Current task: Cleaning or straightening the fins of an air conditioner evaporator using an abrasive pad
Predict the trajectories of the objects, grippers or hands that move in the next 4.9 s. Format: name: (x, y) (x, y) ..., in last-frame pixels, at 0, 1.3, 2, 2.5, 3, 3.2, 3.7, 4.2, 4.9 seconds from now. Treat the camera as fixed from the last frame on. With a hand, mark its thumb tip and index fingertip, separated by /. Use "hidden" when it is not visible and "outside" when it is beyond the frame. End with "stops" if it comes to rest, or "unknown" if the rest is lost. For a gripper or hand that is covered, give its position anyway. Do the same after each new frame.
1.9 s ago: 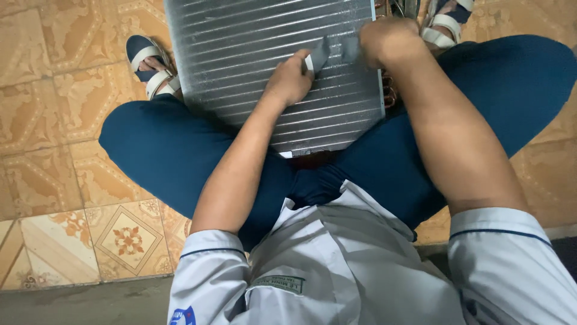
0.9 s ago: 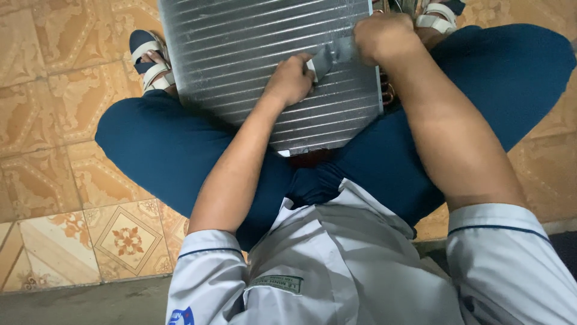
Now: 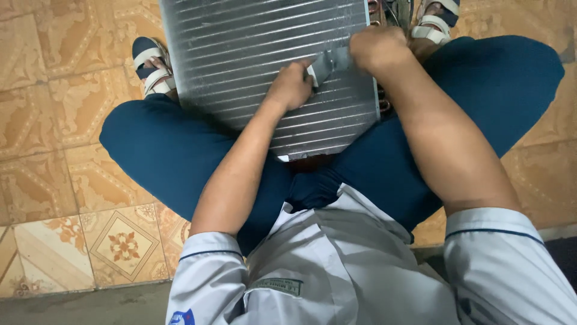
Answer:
flat grey metal scraper: (320, 68) (322, 67) (321, 66) (317, 60) (320, 62) (318, 62) (319, 59) (320, 59) (305, 68)
flat grey metal scraper: (342, 59) (340, 56) (338, 54) (338, 52) (339, 55) (339, 54) (341, 52) (345, 48) (371, 71)
left hand: (306, 81)/(316, 66) (309, 80)/(317, 62) (310, 70)/(321, 61) (305, 76)/(313, 58) (301, 82)/(309, 59) (301, 79)/(308, 58) (301, 78)/(308, 59) (309, 78)/(314, 57) (294, 100)/(290, 73)
right hand: (368, 57)/(366, 54) (367, 61)/(366, 59) (360, 62)/(363, 62) (365, 57)/(363, 52) (368, 59)/(365, 52) (365, 61)/(365, 55) (366, 48)/(367, 50) (370, 46)/(368, 44) (397, 83)/(395, 72)

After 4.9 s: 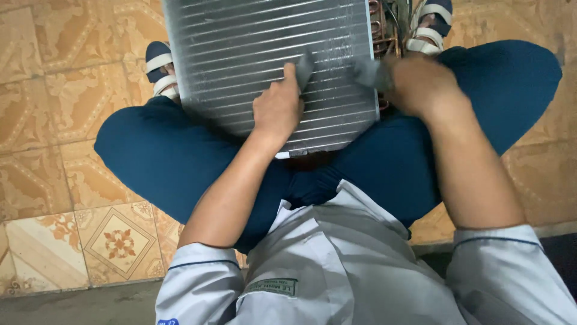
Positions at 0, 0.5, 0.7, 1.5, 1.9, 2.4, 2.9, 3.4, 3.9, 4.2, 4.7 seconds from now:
flat grey metal scraper: (304, 70) (306, 71) (306, 69) (308, 65) (307, 67) (307, 68) (312, 62) (314, 62) (312, 66) stops
flat grey metal scraper: (370, 73) (362, 69) (360, 66) (362, 64) (351, 57) (350, 57) (347, 63) (342, 58) (340, 58) (334, 58) (334, 59)
left hand: (293, 101)/(289, 74) (292, 86)/(287, 75) (291, 87)/(286, 73) (299, 84)/(286, 62) (302, 91)/(291, 80) (290, 83)/(292, 75) (305, 83)/(301, 66) (307, 78)/(308, 64) (303, 87)/(303, 68) stops
right hand: (394, 85)/(393, 75) (374, 92)/(390, 75) (365, 86)/(389, 72) (384, 71)/(386, 64) (368, 68)/(375, 53) (353, 68)/(374, 54) (358, 84)/(369, 63) (351, 73)/(361, 55) (366, 82)/(360, 75) (347, 70)/(355, 66) (347, 72)/(358, 66)

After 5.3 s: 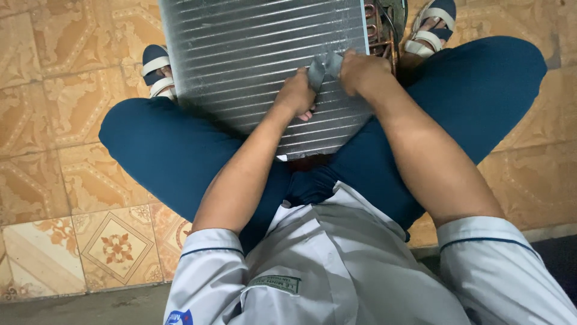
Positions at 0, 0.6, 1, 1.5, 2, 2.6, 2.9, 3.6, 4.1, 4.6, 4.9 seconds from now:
flat grey metal scraper: (316, 73) (320, 48) (309, 66) (313, 71) (314, 74) (316, 73) (304, 52) (313, 67) (316, 70) (320, 76) (321, 74)
left hand: (305, 91)/(309, 76) (310, 58)/(318, 43) (298, 84)/(304, 66) (302, 88)/(310, 74) (304, 90)/(310, 72) (303, 90)/(310, 71) (292, 79)/(294, 51) (301, 91)/(301, 72) (305, 89)/(306, 75) (305, 93)/(311, 74) (308, 90)/(313, 72)
right hand: (357, 89)/(358, 66) (334, 66)/(346, 52) (350, 76)/(354, 63) (348, 75)/(351, 60) (357, 80)/(352, 66) (336, 74)/(344, 64) (353, 74)/(352, 56) (364, 76)/(350, 60) (361, 79)/(362, 70) (359, 79)/(357, 68) (359, 79)/(358, 66)

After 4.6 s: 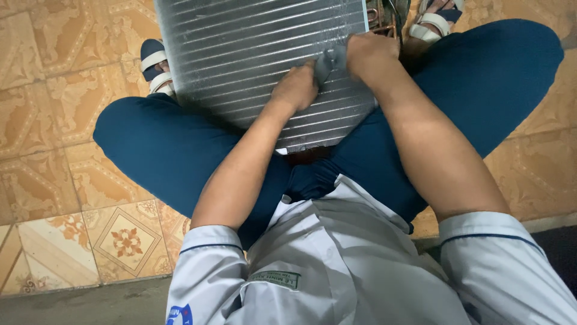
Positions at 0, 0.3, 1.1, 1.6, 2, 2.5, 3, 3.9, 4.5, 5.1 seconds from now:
flat grey metal scraper: (322, 68) (323, 66) (318, 58) (314, 59) (315, 59) (316, 60) (316, 61) (307, 50) (313, 58) (314, 59)
flat grey metal scraper: (340, 57) (341, 56) (341, 41) (337, 48) (335, 50) (334, 51) (331, 51) (335, 48) (333, 51) (332, 51)
left hand: (307, 85)/(313, 66) (310, 83)/(315, 63) (309, 75)/(311, 57) (306, 74)/(308, 61) (307, 74)/(307, 66) (305, 77)/(307, 65) (305, 82)/(310, 65) (299, 64)/(303, 55) (302, 73)/(308, 54) (303, 72)/(309, 59)
right hand: (363, 70)/(361, 58) (363, 70)/(362, 57) (357, 54)/(362, 34) (360, 70)/(354, 45) (358, 65)/(352, 48) (357, 67)/(349, 51) (349, 57)/(344, 57) (352, 55)/(351, 41) (356, 70)/(346, 48) (352, 54)/(345, 44)

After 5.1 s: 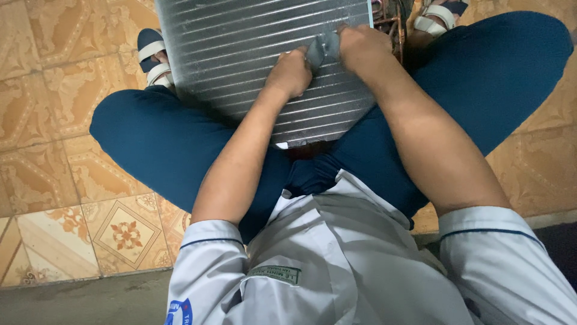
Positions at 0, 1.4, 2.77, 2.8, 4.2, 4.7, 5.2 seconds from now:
left hand: (304, 67)/(309, 53) (303, 54)/(311, 36) (306, 69)/(313, 58) (307, 69)/(313, 59) (301, 59)/(303, 50) (308, 66)/(316, 49) (312, 67)/(319, 51)
right hand: (353, 49)/(347, 38) (353, 42)/(348, 32) (357, 58)/(349, 39) (356, 57)/(349, 39) (358, 48)/(349, 34) (365, 56)/(362, 43) (360, 50)/(362, 42)

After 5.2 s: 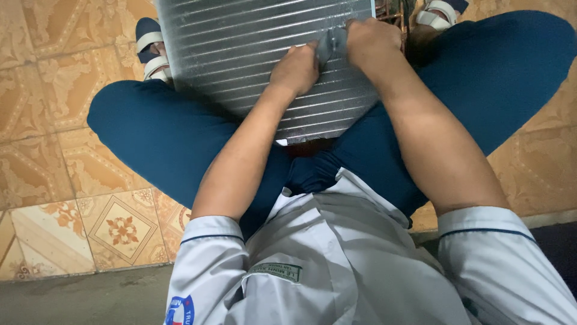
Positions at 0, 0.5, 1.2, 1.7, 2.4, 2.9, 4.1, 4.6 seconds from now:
left hand: (312, 64)/(319, 47) (310, 65)/(320, 52) (313, 61)/(321, 51) (313, 62)/(320, 55) (308, 51)/(313, 41) (310, 58)/(315, 49) (308, 65)/(317, 56) (310, 62)/(319, 49)
right hand: (361, 47)/(363, 39) (360, 51)/(356, 39) (356, 52)/(356, 34) (360, 59)/(353, 37) (359, 51)/(358, 26) (365, 62)/(356, 35) (360, 64)/(353, 35) (362, 60)/(354, 39)

